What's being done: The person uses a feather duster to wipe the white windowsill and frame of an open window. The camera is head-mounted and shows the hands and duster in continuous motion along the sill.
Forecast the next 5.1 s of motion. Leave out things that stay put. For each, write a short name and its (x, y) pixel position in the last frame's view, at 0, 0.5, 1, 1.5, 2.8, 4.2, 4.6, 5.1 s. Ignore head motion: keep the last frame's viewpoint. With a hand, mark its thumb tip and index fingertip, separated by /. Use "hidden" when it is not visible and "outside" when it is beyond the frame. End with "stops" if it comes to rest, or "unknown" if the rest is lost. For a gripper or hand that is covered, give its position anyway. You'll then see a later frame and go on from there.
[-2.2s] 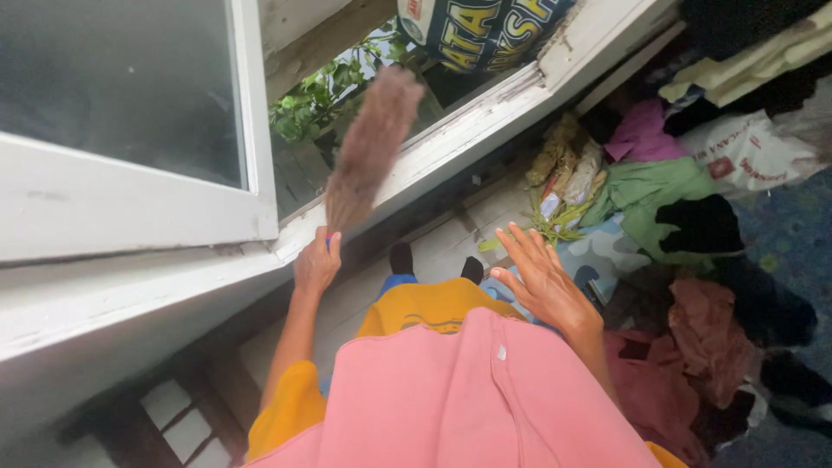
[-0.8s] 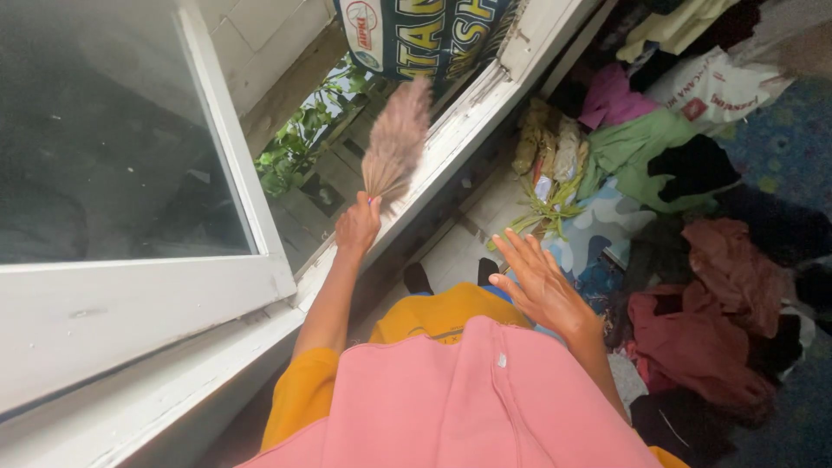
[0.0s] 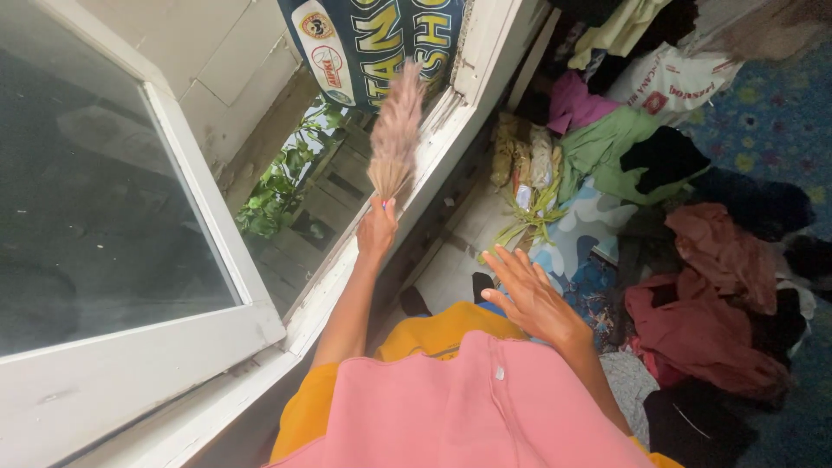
brown feather duster: (395, 133) (416, 41) (455, 142) (341, 283) (327, 266) (153, 160) (59, 93) (38, 172)
left hand: (393, 201)/(382, 207) (430, 137)/(427, 142) (454, 214)/(449, 221) (405, 306)/(410, 308) (383, 312)/(388, 311) (189, 222)/(188, 228) (119, 153)/(109, 161) (122, 252)/(108, 251)
right hand: (487, 296)/(486, 257) (521, 277)/(517, 239) (533, 269)/(525, 231) (529, 261)/(507, 226) (561, 263)/(532, 232) (418, 203)/(402, 163) (429, 206)/(417, 168) (429, 208)/(410, 173)

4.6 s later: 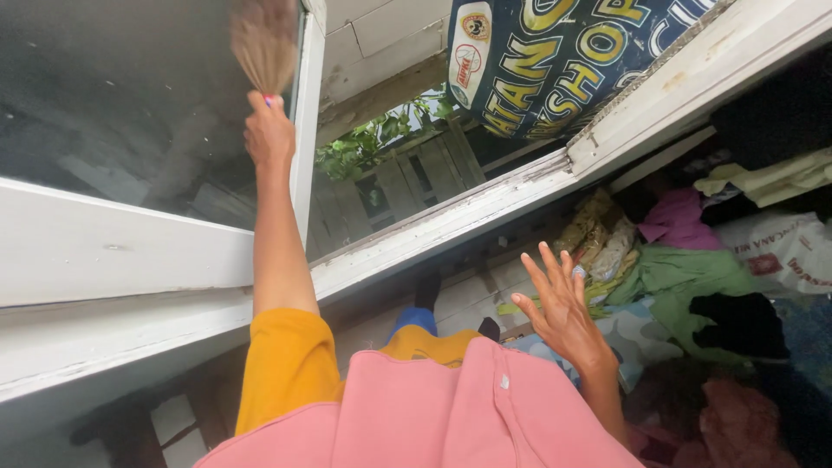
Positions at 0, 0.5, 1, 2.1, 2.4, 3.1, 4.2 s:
brown feather duster: (265, 32) (238, 105) (296, 270) (329, 256) (349, 257) (324, 238) (359, 245)
left hand: (276, 100)/(264, 101) (255, 200)/(242, 191) (298, 365)/(283, 362) (355, 342)/(345, 344) (364, 349)/(351, 347) (352, 329)/(339, 323) (366, 335)/(355, 330)
right hand: (516, 297)/(523, 257) (515, 299)/(514, 258) (552, 327)/(541, 283) (656, 336)/(656, 294) (648, 337)/(648, 295) (624, 327)/(630, 286) (597, 269)/(602, 227)

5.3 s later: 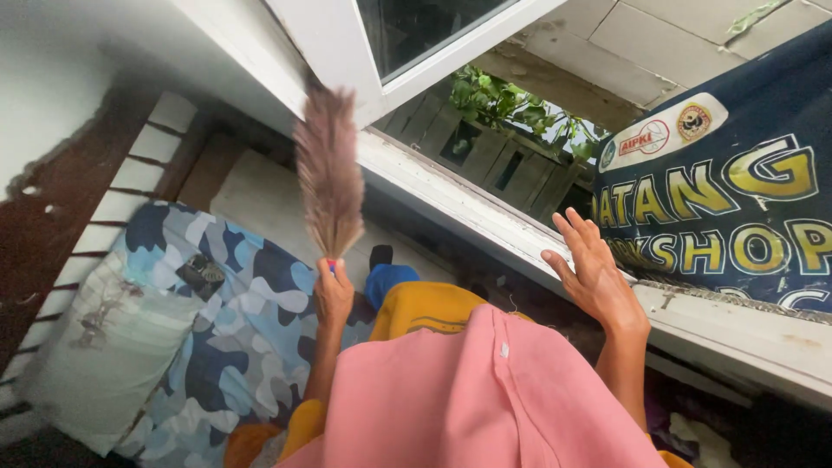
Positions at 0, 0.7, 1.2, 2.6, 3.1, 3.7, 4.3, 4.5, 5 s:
brown feather duster: (330, 175) (350, 181) (395, 195) (461, 216) (520, 227) (563, 277) (570, 271) (500, 208) outside
left hand: (341, 260)/(334, 264) (356, 250)/(354, 256) (377, 266)/(374, 268) (404, 278)/(403, 270) (435, 277)/(433, 262) (475, 292)/(470, 286) (479, 294)/(474, 292) (436, 236)/(430, 233) (247, 9)/(239, 15)
right hand: (542, 256)/(554, 217) (529, 271)/(537, 234) (504, 269)/(510, 232) (511, 276)/(517, 237) (518, 296)/(531, 258) (525, 319)/(542, 279) (532, 308)/(550, 273) (519, 305)/(533, 267) (491, 276)/(500, 237)

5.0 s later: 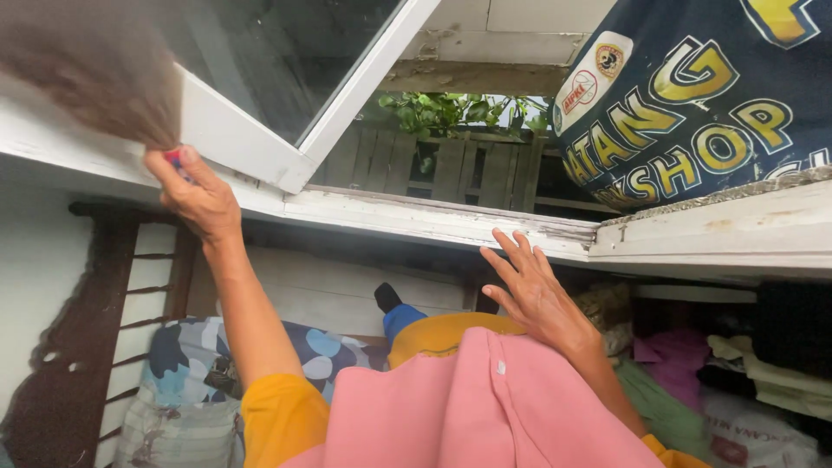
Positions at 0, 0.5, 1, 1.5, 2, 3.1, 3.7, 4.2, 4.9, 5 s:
brown feather duster: (98, 65) (271, 14) (352, 121) (323, 141) outside (293, 254) (392, 249) (380, 214) (461, 217) (469, 204)
left hand: (182, 151)/(178, 156) (257, 92)/(239, 80) (328, 133)/(318, 131) (292, 156)/(284, 159) (79, 209)/(78, 226) (322, 320)/(318, 327) (358, 317)/(353, 318) (352, 293)/(350, 293) (424, 283)/(418, 283) (436, 279)/(430, 277)
right hand: (488, 291)/(482, 251) (469, 278)/(470, 242) (467, 271)/(470, 235) (466, 276)/(465, 241) (458, 283)/(444, 246) (437, 304)/(426, 268) (442, 307)/(431, 271) (445, 309)/(434, 272) (483, 315)/(478, 279) (488, 315)/(483, 278)

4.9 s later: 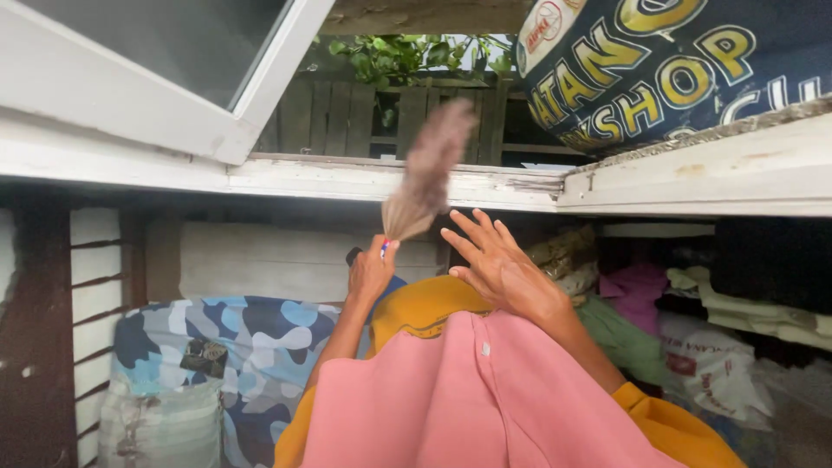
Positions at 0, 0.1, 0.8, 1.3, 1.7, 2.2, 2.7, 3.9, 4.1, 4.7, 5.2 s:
brown feather duster: (428, 172) (434, 156) (475, 169) (518, 219) (291, 173) (132, 120) (252, 101) (234, 143) (201, 53) (171, 167) (79, 177)
left hand: (394, 244)/(389, 244) (407, 239)/(401, 237) (432, 233)/(430, 236) (436, 276)/(428, 276) (320, 254)/(318, 257) (186, 222)/(180, 226) (223, 167)/(209, 170) (204, 148)/(198, 151) (150, 149)/(132, 133) (151, 252)/(120, 247) (189, 264)/(180, 269)
right hand: (454, 271)/(446, 235) (459, 270)/(452, 233) (472, 269)/(468, 227) (480, 263)/(474, 222) (467, 261)/(458, 223) (423, 260)/(408, 226) (398, 249)/(389, 213) (403, 239)/(397, 205) (400, 237)/(393, 203) (384, 252)/(371, 218) (380, 259)/(366, 225)

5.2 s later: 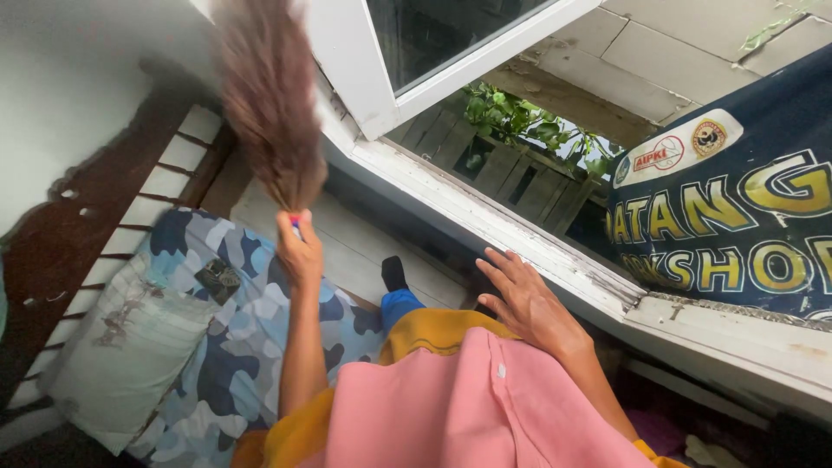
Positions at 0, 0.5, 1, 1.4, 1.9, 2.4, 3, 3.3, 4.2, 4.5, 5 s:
brown feather duster: (273, 104) (349, 203) (375, 199) (399, 206) (366, 199) (343, 215) (489, 256) (409, 180) (564, 258) (566, 286) (634, 300)
left hand: (306, 214)/(295, 214) (342, 275)/(340, 279) (355, 271)/(350, 273) (360, 264)/(356, 265) (339, 277)/(334, 274) (345, 293)/(339, 289) (423, 298)/(419, 292) (379, 240)/(374, 240) (496, 285)/(487, 281) (485, 289)/(477, 283) (518, 312)/(517, 307)
right hand: (480, 300)/(477, 263) (473, 304)/(472, 267) (470, 307)/(469, 269) (470, 306)/(467, 271) (468, 305)/(466, 270) (469, 308)/(466, 270) (479, 311)/(481, 274) (501, 327)/(508, 290) (531, 347)/(547, 314) (531, 348)/(547, 315) (539, 351)/(554, 319)

